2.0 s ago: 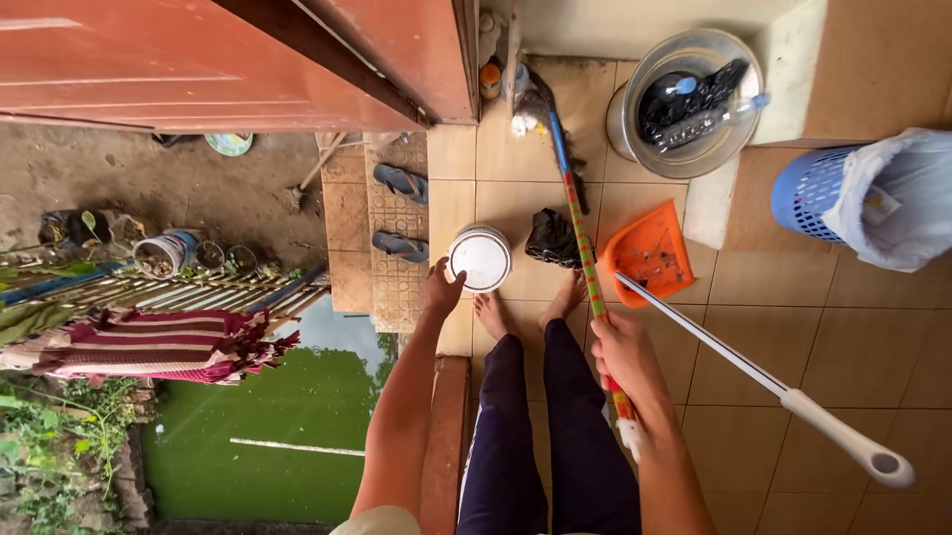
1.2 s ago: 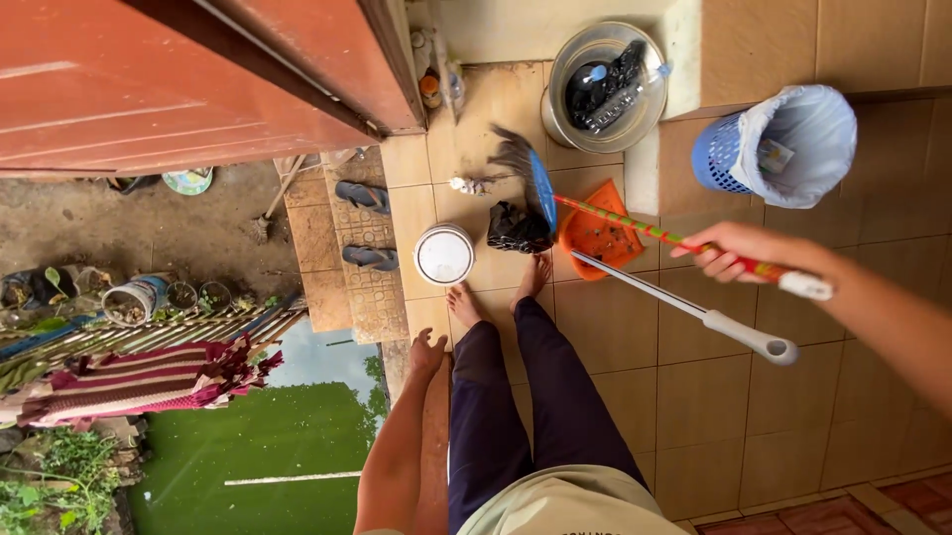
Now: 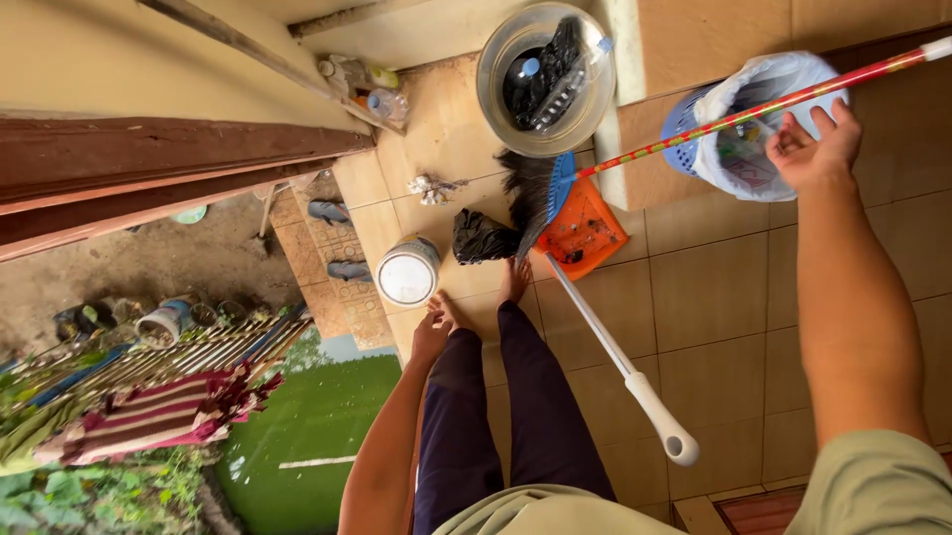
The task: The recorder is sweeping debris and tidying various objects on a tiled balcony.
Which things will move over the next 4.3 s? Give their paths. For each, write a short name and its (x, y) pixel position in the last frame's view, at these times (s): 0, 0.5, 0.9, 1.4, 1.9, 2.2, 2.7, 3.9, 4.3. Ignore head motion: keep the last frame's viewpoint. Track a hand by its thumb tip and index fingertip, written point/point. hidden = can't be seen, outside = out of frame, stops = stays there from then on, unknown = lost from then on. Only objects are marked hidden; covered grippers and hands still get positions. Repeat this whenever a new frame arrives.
broom with red handle and blue head: (699, 131) (699, 131) (699, 131) (699, 131) (699, 131) (699, 131) (699, 131) (710, 143) (668, 171)
crumpled white paper scraps: (430, 189) (430, 189) (430, 189) (442, 219) (467, 192) (546, 175) (764, 169) hidden hidden
left hand: (450, 319)/(441, 310) (436, 287)/(434, 280) (435, 231)/(436, 210) (446, 227)/(441, 216) (470, 208)/(461, 187) (545, 199)/(538, 166) (746, 184)/(747, 159) (482, 303)/(483, 295) (454, 307)/(451, 296)
right hand: (833, 101)/(808, 106) (500, 248)/(503, 231) (459, 228)/(467, 192) (449, 223)/(445, 211) (472, 200)/(473, 183) (551, 189)/(559, 166) (761, 180)/(775, 163) (809, 136)/(807, 124) (650, 175)/(638, 151)

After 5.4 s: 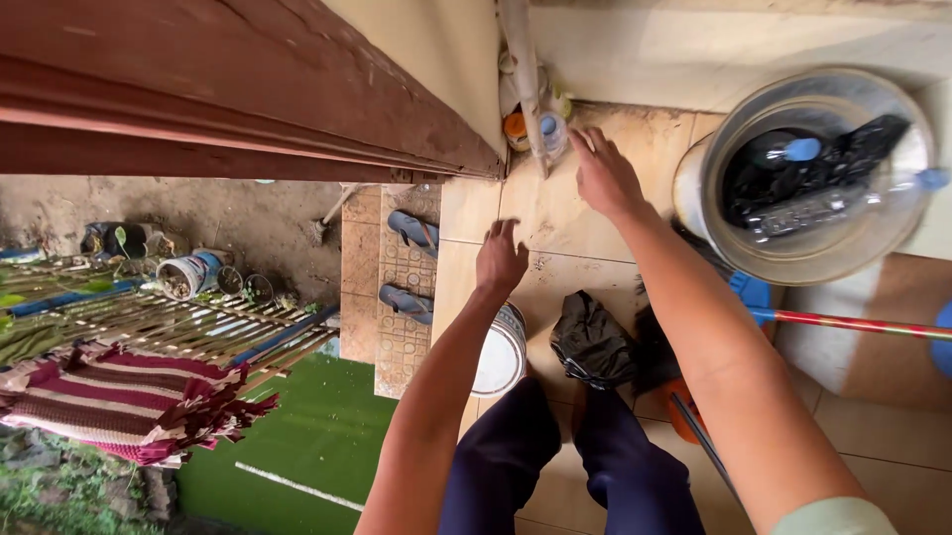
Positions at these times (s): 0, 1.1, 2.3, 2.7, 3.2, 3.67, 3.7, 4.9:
broom with red handle and blue head: (840, 322) (840, 322) (840, 322) (840, 322) (840, 322) (950, 328) (945, 327) outside
small orange bottle: (516, 129) (504, 154) (515, 271) (502, 283) (502, 286) (501, 277) stops
crumpled white plastic bag: (524, 86) (524, 86) (643, 219) (660, 223) (662, 217) (650, 200) stops
long wooden stick: (522, 67) (522, 67) (522, 67) (522, 67) (522, 67) (522, 67) (522, 67) (447, 153)
left hand: (522, 247)/(517, 223) (507, 169)/(509, 144) (512, 289)/(509, 268) (505, 298)/(498, 280) (507, 307)/(495, 288) (551, 197)/(509, 160) (553, 176)/(503, 138) (547, 174)/(540, 172)
right hand: (584, 169)/(573, 134) (604, 124)/(595, 88) (663, 231)/(673, 219) (686, 239)/(695, 228) (687, 237)/(690, 220) (906, 322)/(910, 287) (928, 334)/(936, 298) outside

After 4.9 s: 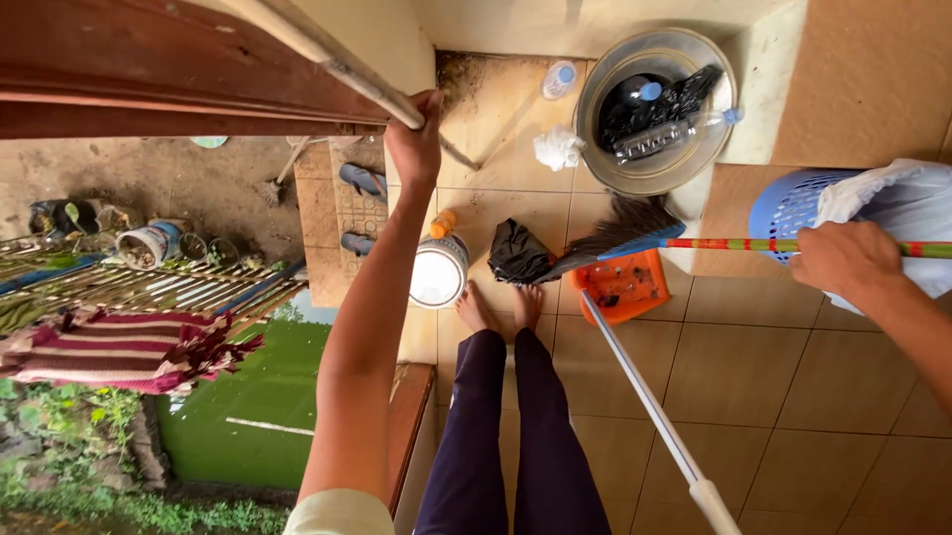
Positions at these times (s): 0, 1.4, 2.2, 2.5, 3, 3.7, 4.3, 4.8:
broom with red handle and blue head: (751, 245) (552, 152) (492, 133) (484, 139) (495, 117) (496, 178) (486, 168) (485, 139)
long wooden stick: (364, 82) (286, 58) (148, 113) (165, 124) (151, 108) (166, 119) (149, 119) (161, 112)
left hand: (438, 100)/(435, 100) (324, 116)/(325, 107) (173, 166)/(169, 156) (188, 163)/(184, 158) (201, 160)/(196, 147) (232, 155)/(230, 150) (219, 160)/(218, 151) (220, 164)/(217, 155)
right hand: (797, 262)/(815, 255) (564, 177)/(571, 178) (482, 139)/(494, 143) (478, 146)/(484, 146) (496, 126)/(505, 130) (507, 198)/(508, 186) (481, 174)/(486, 171) (474, 154)/(482, 150)

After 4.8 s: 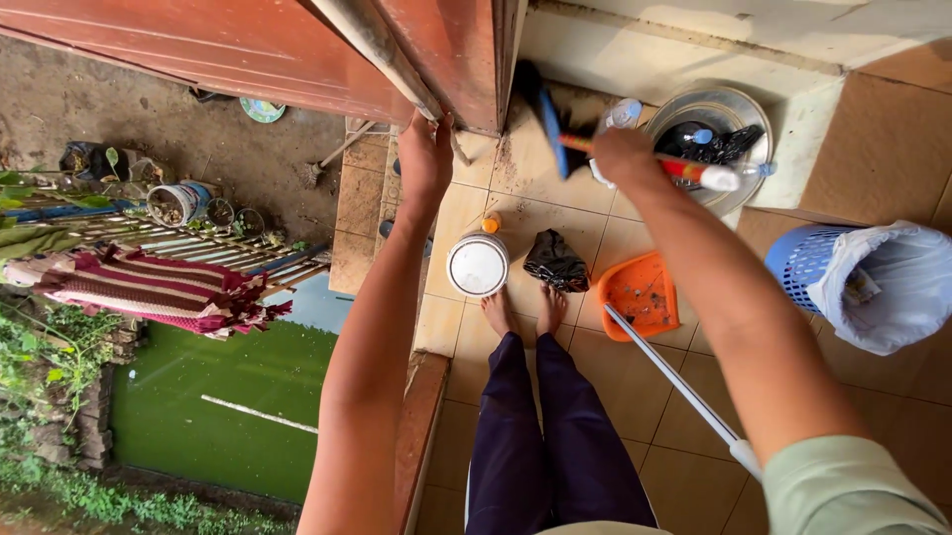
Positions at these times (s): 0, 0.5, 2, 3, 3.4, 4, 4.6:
broom with red handle and blue head: (602, 150) (603, 135) (624, 167) (640, 145) (679, 139) (646, 122) (648, 110)
right hand: (605, 157)/(609, 156) (607, 139)/(608, 138) (644, 180)/(650, 177) (673, 158)/(678, 164) (725, 148)/(733, 147) (666, 136)/(680, 145) (653, 115)/(658, 116)

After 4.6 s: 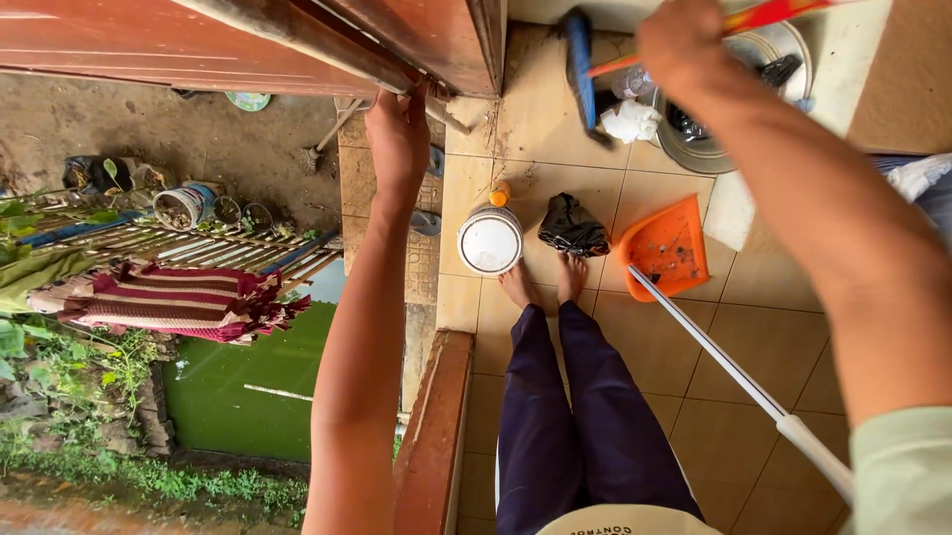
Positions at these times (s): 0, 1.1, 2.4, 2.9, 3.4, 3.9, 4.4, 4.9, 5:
broom with red handle and blue head: (654, 52) (641, 143) (651, 92) (622, 101) (604, 111) (655, 79) (678, 160) (648, 82) (627, 100)
long wooden stick: (350, 56) (281, 126) (336, 73) (342, 54) (345, 61) (360, 70) (338, 72) (350, 73) (359, 68)
left hand: (420, 88)/(416, 86) (391, 124)/(388, 120) (406, 101)/(401, 99) (429, 115)/(401, 123) (434, 102)/(417, 115) (434, 105)/(414, 128) (434, 108)/(421, 114) stops
right hand: (660, 58)/(666, 58) (661, 155)/(667, 162) (673, 102)/(677, 108) (629, 121)/(634, 124) (612, 128)/(616, 126) (663, 100)/(667, 107) (715, 171)/(716, 178) (666, 97)/(675, 95) (647, 117)/(653, 118)

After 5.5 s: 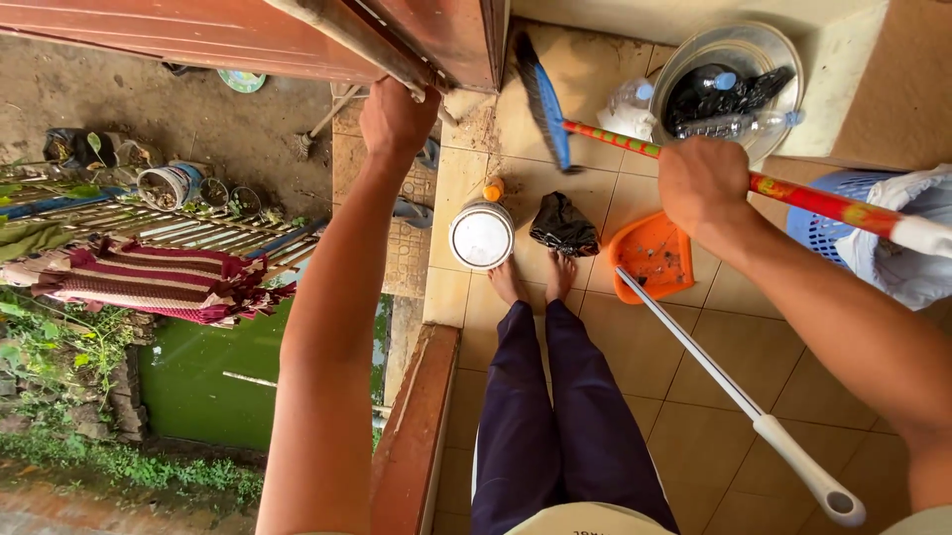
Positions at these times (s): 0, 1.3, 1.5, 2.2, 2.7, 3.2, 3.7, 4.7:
broom with red handle and blue head: (654, 150) (694, 225) (745, 237) (792, 261) (825, 264) (812, 270) (802, 342) (706, 368)
long wooden stick: (372, 51) (353, 54) (344, 61) (359, 64) (351, 65) (343, 74) (350, 60) (379, 28)
left hand: (431, 89)/(427, 87) (431, 91)/(432, 92) (424, 86)/(426, 92) (428, 83)/(430, 88) (422, 80)/(424, 84) (413, 80)/(412, 82) (417, 68)/(412, 67) (401, 24)/outside
right hand: (674, 167)/(676, 176) (730, 252)/(728, 238) (798, 271)/(797, 258) (835, 283)/(843, 279) (870, 307)/(891, 312) (871, 314)/(877, 307) (846, 407)/(848, 406) (634, 376)/(635, 380)

